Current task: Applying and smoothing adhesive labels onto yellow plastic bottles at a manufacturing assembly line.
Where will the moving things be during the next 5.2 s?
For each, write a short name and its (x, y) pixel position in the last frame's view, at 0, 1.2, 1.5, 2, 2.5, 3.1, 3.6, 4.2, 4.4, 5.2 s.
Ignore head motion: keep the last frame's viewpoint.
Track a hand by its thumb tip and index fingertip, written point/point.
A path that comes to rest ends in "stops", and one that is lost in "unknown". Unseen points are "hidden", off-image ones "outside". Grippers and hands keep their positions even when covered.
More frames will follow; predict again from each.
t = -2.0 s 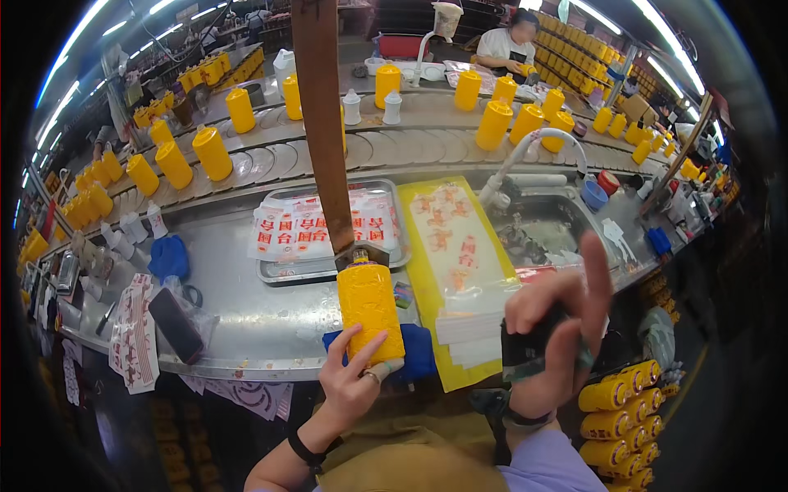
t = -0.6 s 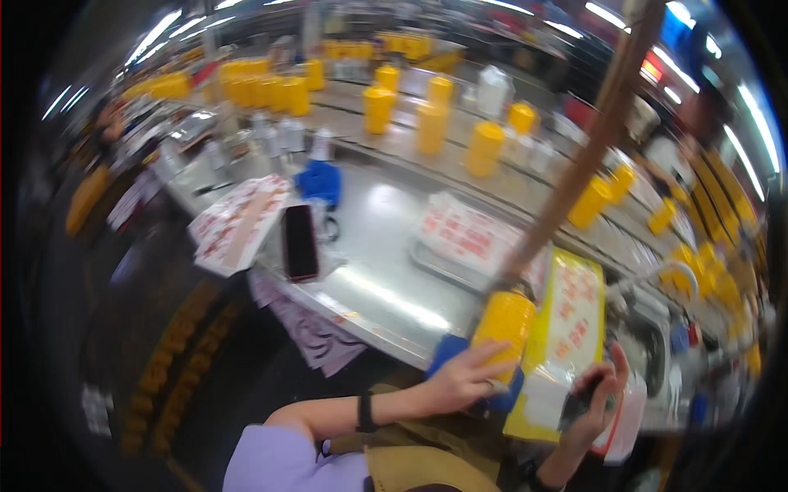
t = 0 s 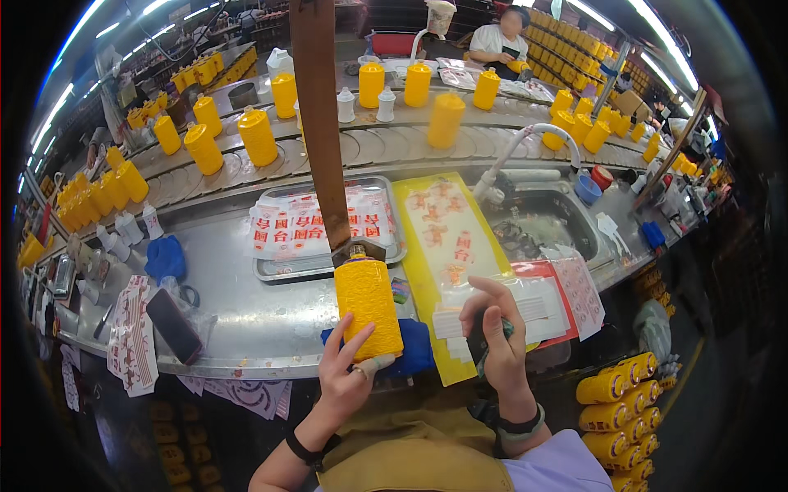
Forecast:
green and black squeegee: (485, 337) (465, 331) (464, 320) (463, 314) hidden hidden hidden hidden hidden hidden
label with red Chinese characters: (463, 247) (463, 247) (463, 247) (463, 247) (463, 247) (463, 247) (469, 243) (466, 230) (470, 231) (482, 236)
left hand: (386, 362)/(377, 363) (386, 353)/(355, 311) (395, 357)/(349, 303) (385, 353)/(336, 302) stops
right hand: (492, 307)/(470, 280) (464, 298)/(443, 284) (460, 286)/(440, 273) (449, 285)/(435, 284) (410, 330)/(401, 316) (490, 261)/(482, 247) (483, 265)/(475, 244) (456, 253)/(440, 232) (462, 247)/(449, 230) (484, 229)/(491, 234)

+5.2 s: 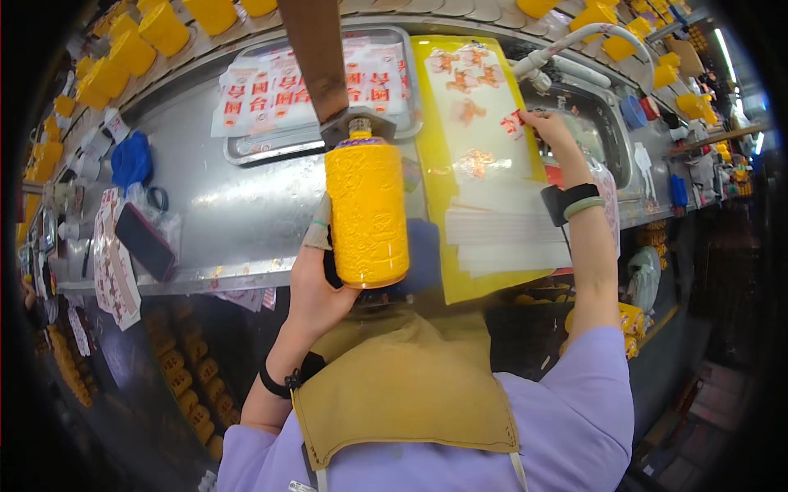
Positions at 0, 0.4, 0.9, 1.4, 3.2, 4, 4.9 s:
green and black squeegee: hidden hidden hidden (528, 136) (418, 162) (431, 196) (431, 191)
label with red Chinese characters: (512, 122) (522, 123) (537, 119) (475, 131) (370, 211) stops
left hand: (364, 269)/(328, 201) (363, 270)/(327, 204) (371, 268)/(330, 202) (397, 271)/(333, 196) (375, 232)/(339, 175) (353, 191)/(335, 152) (350, 183)/(332, 153)
right hand: (516, 114)/(522, 121) (526, 117)/(530, 122) (533, 128)/(544, 121) (493, 131)/(502, 110) (361, 162)/(382, 150) (381, 192)/(404, 157) (380, 186)/(402, 153)

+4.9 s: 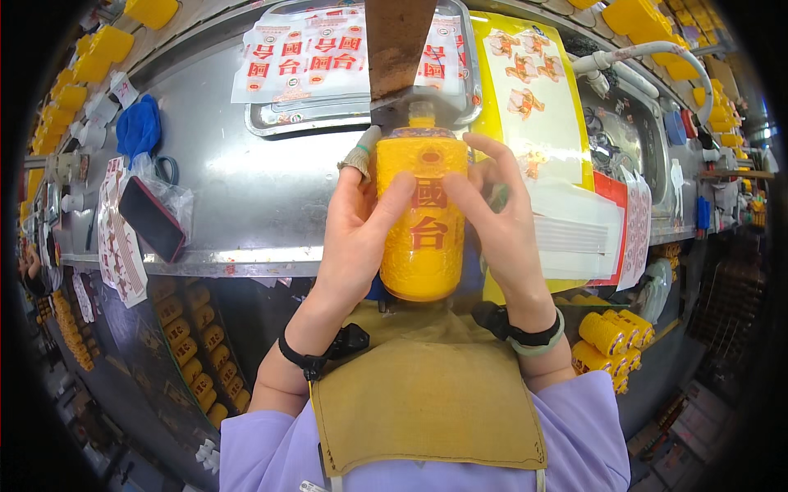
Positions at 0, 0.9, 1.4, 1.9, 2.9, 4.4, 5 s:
green and black squeegee: (495, 196) (500, 164) (496, 179) (494, 178) (436, 135) (489, 190) (487, 197)
left hand: (408, 178)/(382, 134) (430, 191)/(392, 136) (412, 160)/(387, 122) (411, 160)/(386, 124) (349, 150)/(358, 124) (410, 190)/(379, 138) (435, 234)/(386, 149)
right hand: (440, 184)/(464, 144) (440, 152)/(450, 141) (441, 165)/(453, 146) (439, 165)/(451, 147) (460, 141)/(418, 106) (438, 201)/(453, 143) (440, 211)/(461, 142)

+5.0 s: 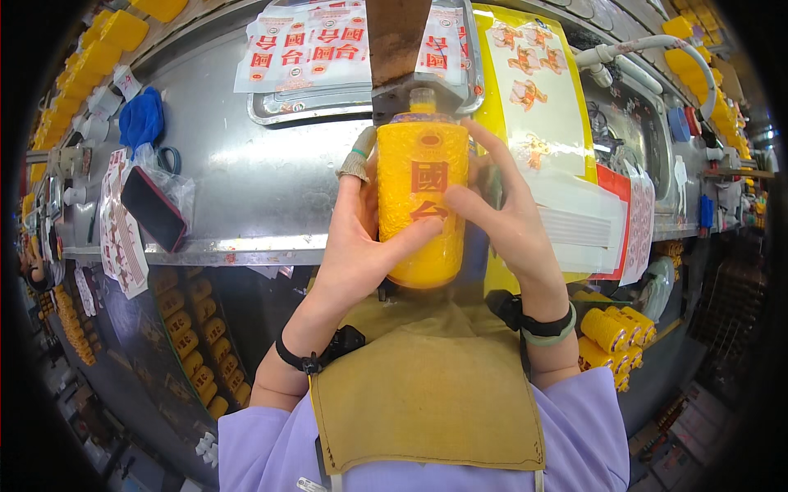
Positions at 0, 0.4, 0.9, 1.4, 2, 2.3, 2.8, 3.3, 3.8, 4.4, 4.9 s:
green and black squeegee: (489, 184) (488, 204) (486, 205) (487, 205) (459, 183) (456, 183) (484, 193) (479, 184) (422, 264) (427, 186) (424, 82)
left hand: (436, 220)/(387, 136) (416, 212)/(376, 139) (418, 212)/(376, 141) (422, 217)/(370, 140) (436, 227)/(382, 144) (401, 217)/(379, 150) (407, 211)/(376, 147) (409, 209)/(378, 148) (297, 178)/(344, 147) (294, 164)/(349, 138) (297, 169)/(352, 140)
right hand: (441, 198)/(463, 130) (442, 216)/(464, 145) (437, 219)/(465, 146) (442, 220)/(466, 147) (472, 189)/(460, 159) (465, 244)/(451, 228) (493, 185)/(505, 151) (484, 173)/(498, 145) (439, 290)/(418, 279) (449, 188)/(444, 171) (448, 122)/(438, 93)

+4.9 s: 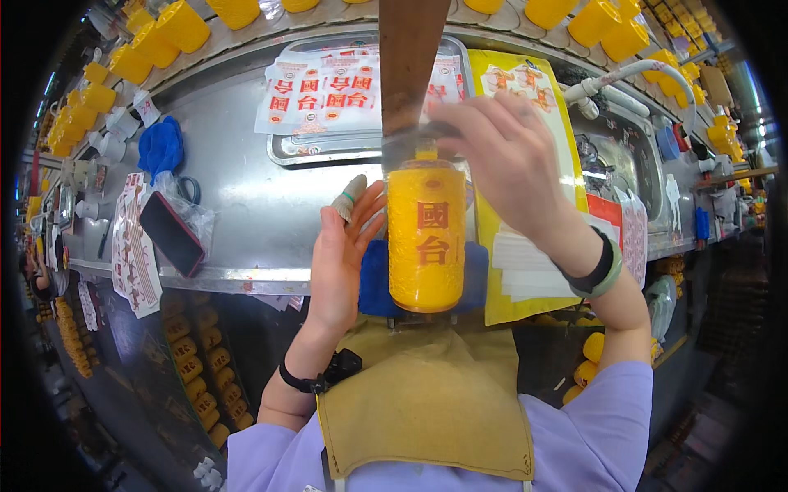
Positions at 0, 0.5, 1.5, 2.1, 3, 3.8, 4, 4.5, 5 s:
yellow embossed bottle: (426, 236) (429, 231) (444, 226) (438, 227) (464, 199) (435, 223) (433, 225) (431, 250) (430, 230)
green and black squeegee: (428, 130) (560, 185) (499, 211) (497, 204) hidden (512, 216) (506, 227) (512, 194) (417, 128)
left hand: (319, 204)/(365, 180) (442, 277)/(425, 206) (459, 283)/(460, 227) (459, 262)/(439, 234) (510, 203)/(482, 168) (480, 247)/(447, 197) (473, 267)/(447, 204) (453, 237)/(427, 175) (333, 219)/(345, 148)
right hand: (449, 165)/(440, 140) (574, 183)/(587, 155) (513, 201)/(507, 179) (509, 190)/(499, 171) (505, 175)/(483, 162) (530, 189)/(501, 181) (525, 188)/(494, 190) (521, 175)/(517, 146) (435, 158)/(414, 137)

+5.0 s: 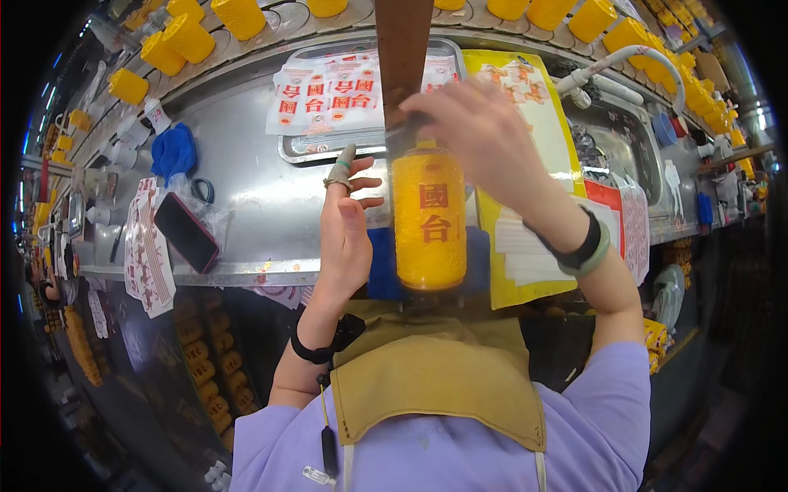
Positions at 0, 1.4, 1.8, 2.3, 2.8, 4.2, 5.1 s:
green and black squeegee: (412, 125) (483, 177) (474, 232) (478, 191) (481, 214) (517, 201) (498, 210)
left hand: (340, 209)/(349, 149) (381, 259)/(368, 179) (389, 273)/(375, 187) (458, 305)/(427, 224) (449, 299)/(415, 222) (415, 300)/(407, 216) (419, 221)/(393, 179)
right hand: (431, 152)/(410, 134) (488, 189)/(492, 177) (470, 243)/(472, 227) (486, 201)/(483, 186) (446, 230)/(459, 210) (513, 211)/(524, 184) (487, 202)/(491, 175)

